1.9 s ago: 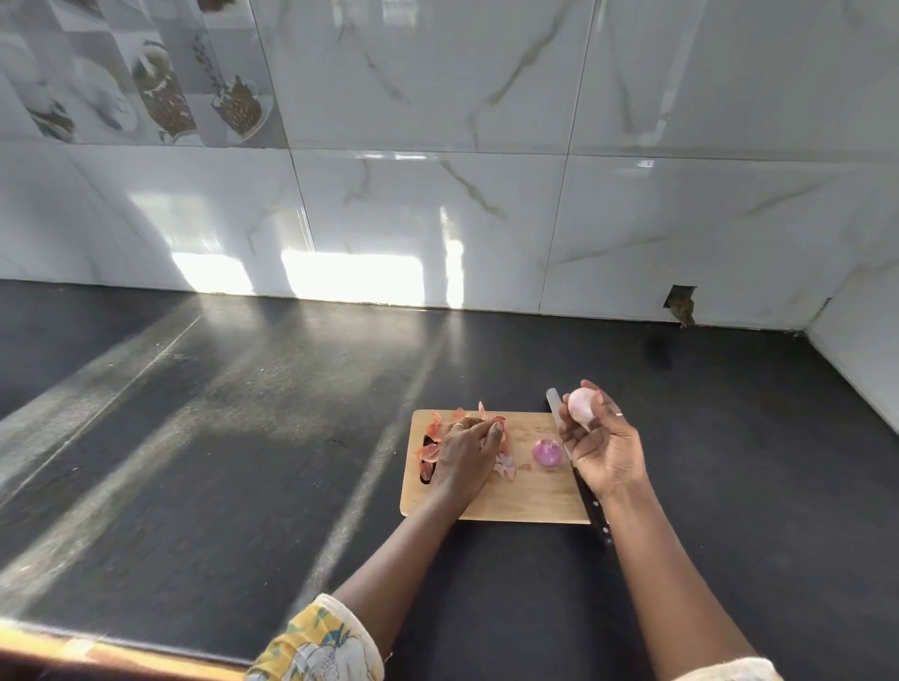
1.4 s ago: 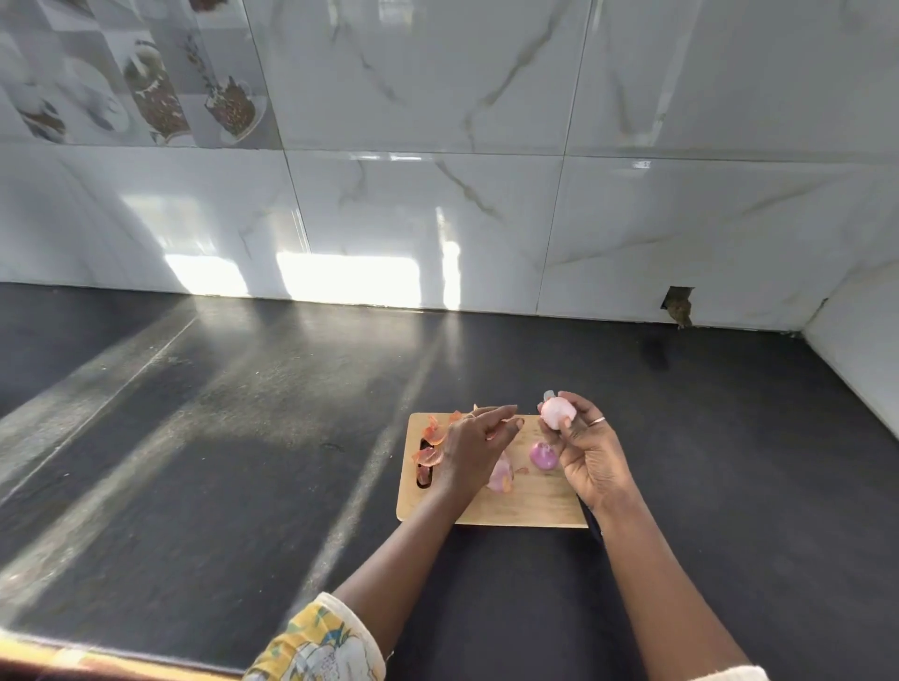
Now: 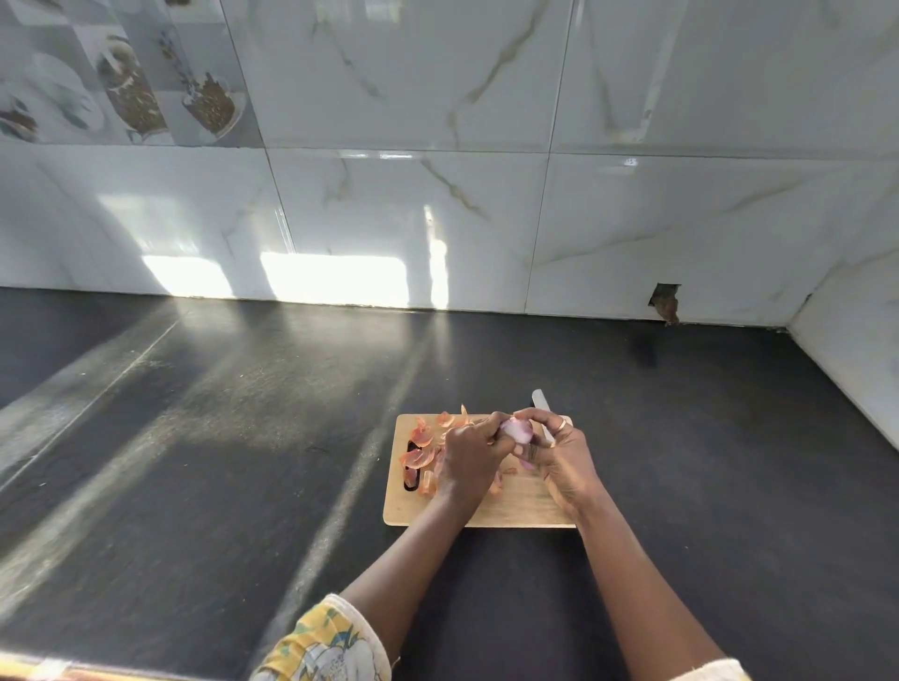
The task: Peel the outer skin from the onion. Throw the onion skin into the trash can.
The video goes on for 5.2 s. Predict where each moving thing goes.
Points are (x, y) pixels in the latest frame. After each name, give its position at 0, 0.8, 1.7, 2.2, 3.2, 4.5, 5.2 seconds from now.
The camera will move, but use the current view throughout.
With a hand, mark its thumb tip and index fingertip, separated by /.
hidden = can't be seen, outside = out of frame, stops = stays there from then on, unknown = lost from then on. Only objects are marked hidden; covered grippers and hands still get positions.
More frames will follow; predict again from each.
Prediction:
pale pink onion: (517, 430) (542, 404) (518, 425) stops
bunch of onion skins: (426, 433) (426, 433) (426, 433) (426, 433) (453, 438) (489, 409) (695, 511)
left hand: (512, 430)/(511, 425) (500, 422)/(500, 406) (498, 415)/(511, 413) (454, 391)/(465, 380) (469, 458)/(443, 407) (465, 386)/(498, 391) (680, 470)/(717, 485)
right hand: (509, 452)/(514, 421) (523, 403)/(542, 391) (520, 422)/(514, 420) (539, 394)/(539, 389) (463, 435)/(454, 431) (483, 410)/(485, 404) (672, 516)/(685, 504)

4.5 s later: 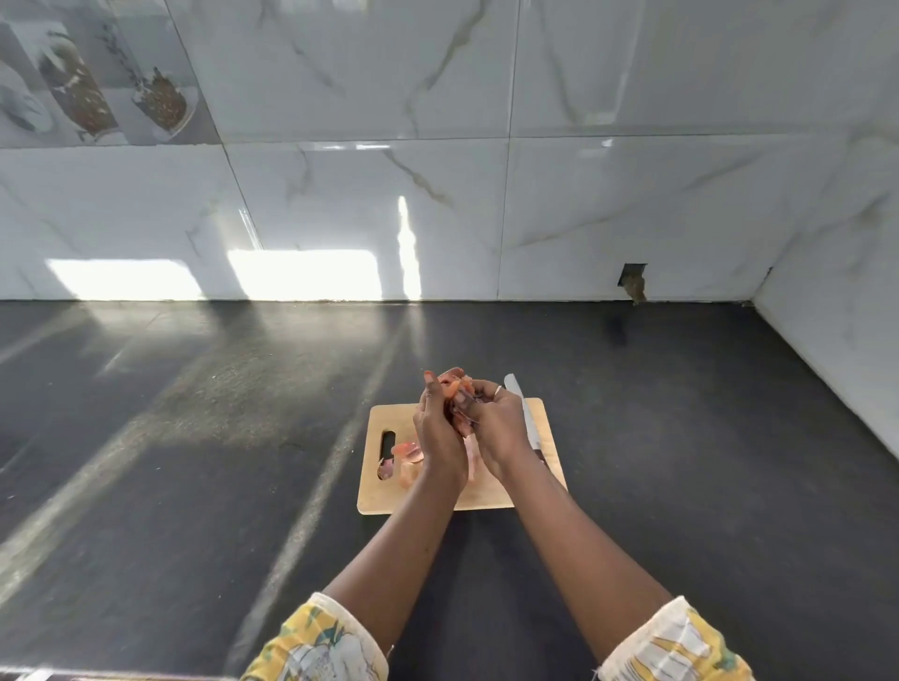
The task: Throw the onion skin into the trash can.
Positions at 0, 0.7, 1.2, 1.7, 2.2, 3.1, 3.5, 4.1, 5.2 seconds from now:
bunch of onion skins: (457, 395) (652, 481) outside outside outside hidden hidden hidden hidden
left hand: (430, 373)/(465, 376) (638, 442)/(672, 454) outside outside outside outside (533, 392)/(551, 390) (418, 400)/(429, 400) (373, 433)/(380, 444)
right hand: (451, 396)/(452, 390) (632, 486)/(644, 474) outside outside outside outside (546, 414)/(538, 406) (423, 409)/(433, 396) (453, 411)/(450, 402)

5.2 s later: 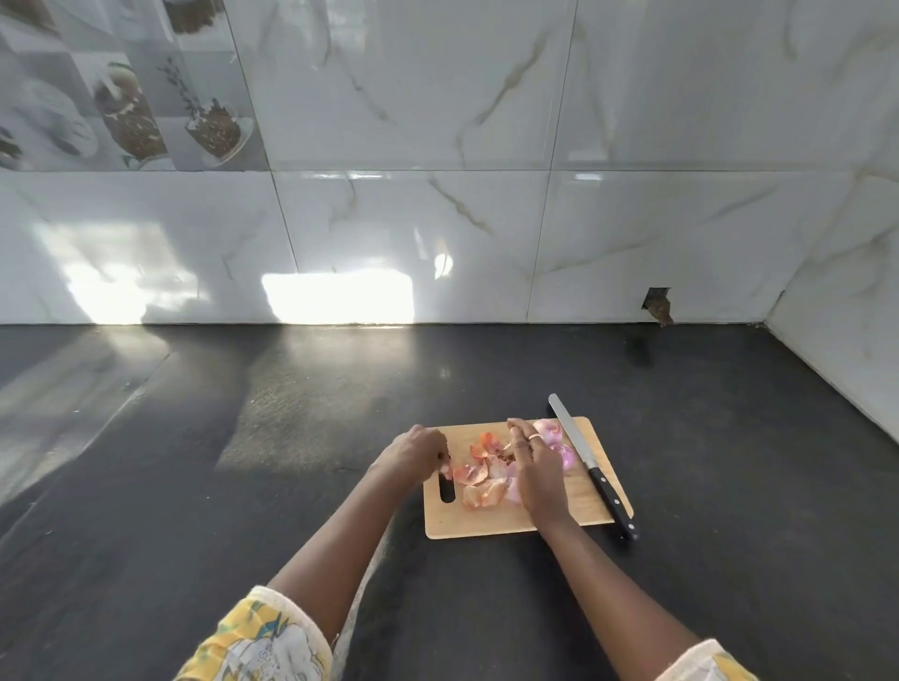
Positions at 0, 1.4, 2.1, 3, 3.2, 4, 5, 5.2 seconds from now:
bunch of onion skins: (485, 472) (494, 472) (493, 470) (493, 469) (486, 470) (521, 435) (575, 454) (615, 462)
left hand: (431, 455)/(438, 466) (499, 461)/(490, 421) (481, 433)/(488, 420) (489, 529)/(464, 421) (485, 536)/(461, 420) (466, 406)/(472, 405) (525, 433)/(533, 439) (593, 435)/(615, 440)
right hand: (515, 431)/(507, 422) (513, 474)/(507, 467) (546, 535)/(537, 530) (490, 483)/(510, 434) (474, 517)/(497, 426) (511, 437)/(506, 433) (574, 437)/(580, 439) (619, 445)/(619, 431)

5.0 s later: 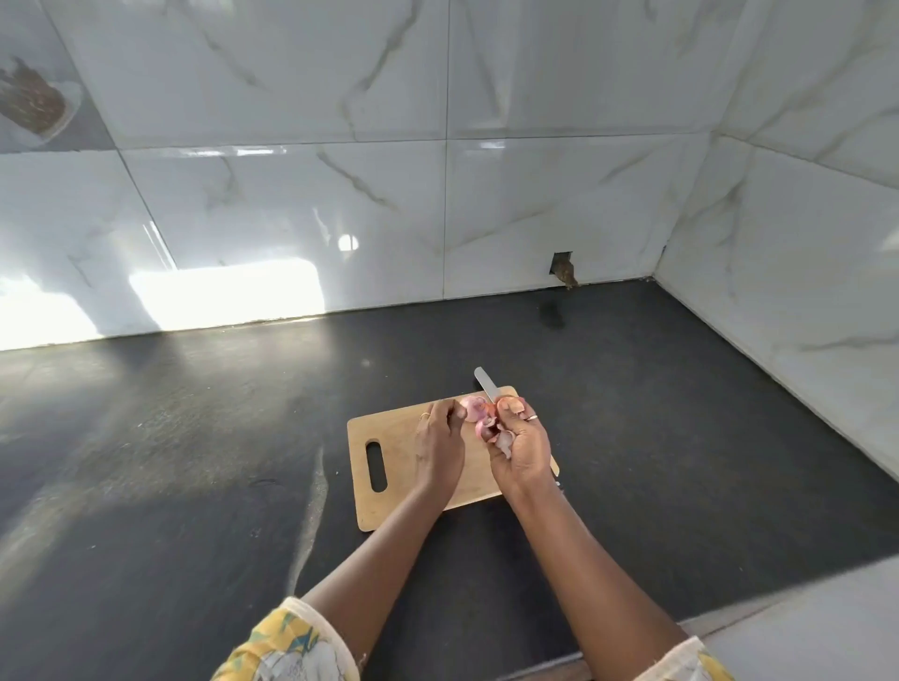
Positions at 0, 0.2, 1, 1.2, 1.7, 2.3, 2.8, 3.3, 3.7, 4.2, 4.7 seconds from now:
pale pink onion: (475, 407) (475, 407) (475, 407) (475, 407) (475, 407) (475, 407) (475, 407) (475, 407) (475, 407) (475, 407) (441, 411)
purple peeled onion: (492, 426) (492, 426) (492, 426) (492, 426) (492, 426) (492, 426) (492, 426) (492, 426) (492, 426) (477, 421) (462, 417)
bunch of onion skins: (500, 423) (538, 423) outside outside outside outside hidden hidden hidden hidden hidden
left hand: (451, 410)/(459, 414) (515, 401)/(535, 403) outside outside outside outside outside (837, 612)/(863, 620) (651, 436)/(673, 433) (456, 416)/(470, 381) (432, 422)/(438, 401)
right hand: (497, 406)/(502, 407) (539, 407)/(538, 393) outside outside outside outside outside (861, 618)/(847, 609) (663, 432)/(660, 427) (483, 422)/(485, 410) (462, 419)/(460, 406)

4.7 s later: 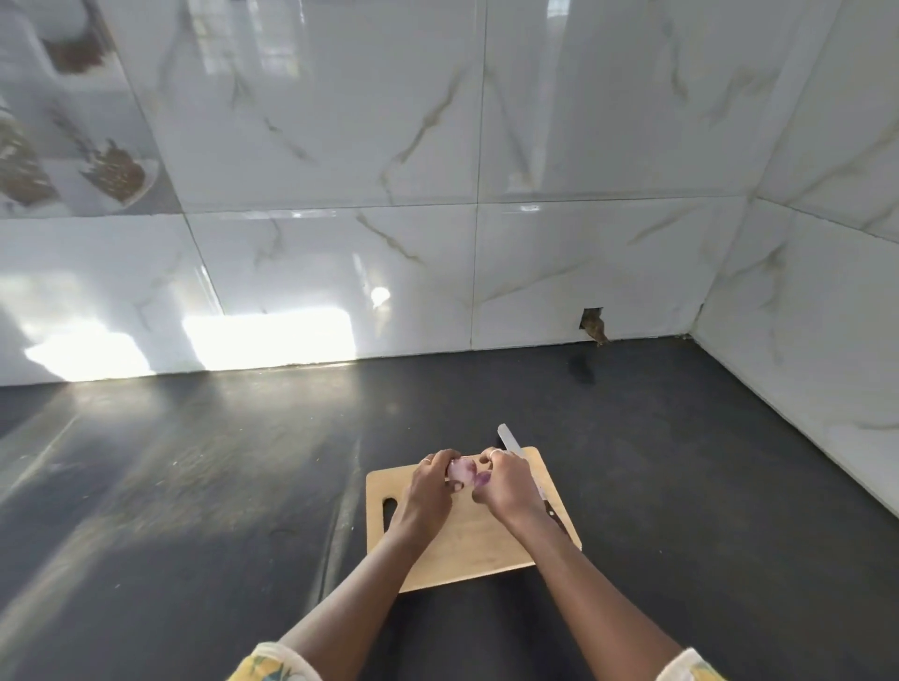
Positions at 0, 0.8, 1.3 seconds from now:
pale pink onion: (461, 470) (436, 486) (438, 492)
left hand: (451, 482)/(458, 459) (447, 504)/(433, 464) (456, 509)/(439, 477)
right hand: (481, 481)/(480, 467) (518, 494)/(525, 467) (534, 499)/(529, 495)

